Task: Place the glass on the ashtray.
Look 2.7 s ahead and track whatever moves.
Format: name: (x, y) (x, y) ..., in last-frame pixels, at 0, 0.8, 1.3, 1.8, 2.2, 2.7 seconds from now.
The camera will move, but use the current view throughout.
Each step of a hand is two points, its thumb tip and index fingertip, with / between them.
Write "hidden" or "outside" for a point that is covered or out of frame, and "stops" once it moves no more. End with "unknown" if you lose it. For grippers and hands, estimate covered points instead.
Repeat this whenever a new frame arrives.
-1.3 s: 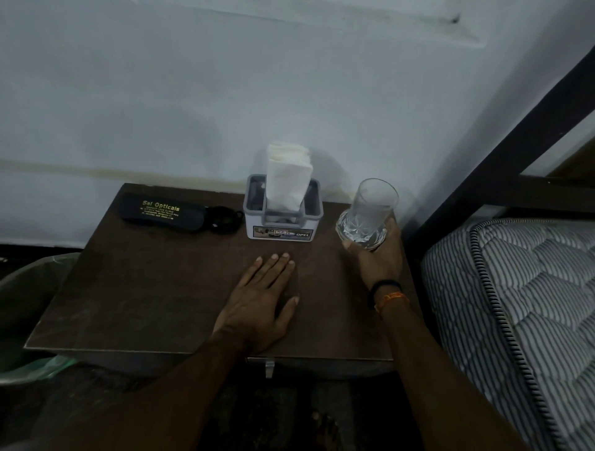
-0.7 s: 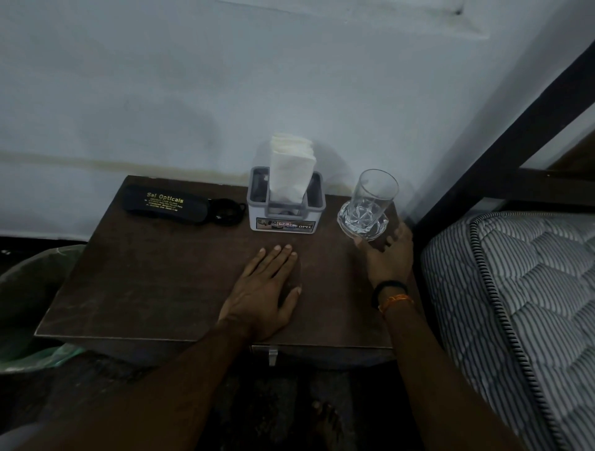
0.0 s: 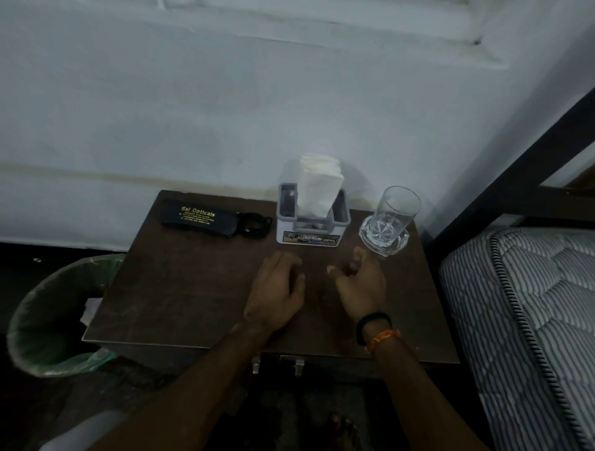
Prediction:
grey holder with tissues: (313, 216) (326, 215) stops
left hand: (302, 276)/(301, 259) (309, 241)/(309, 211) (236, 237)/(234, 211) (215, 229)/(214, 202) (204, 222)/(204, 198) (207, 219)/(205, 197)
right hand: (328, 268)/(355, 247) (326, 256)/(346, 228) (310, 247)/(309, 246) (243, 246)/(244, 224) (239, 247)/(246, 229) (250, 243)/(256, 232)

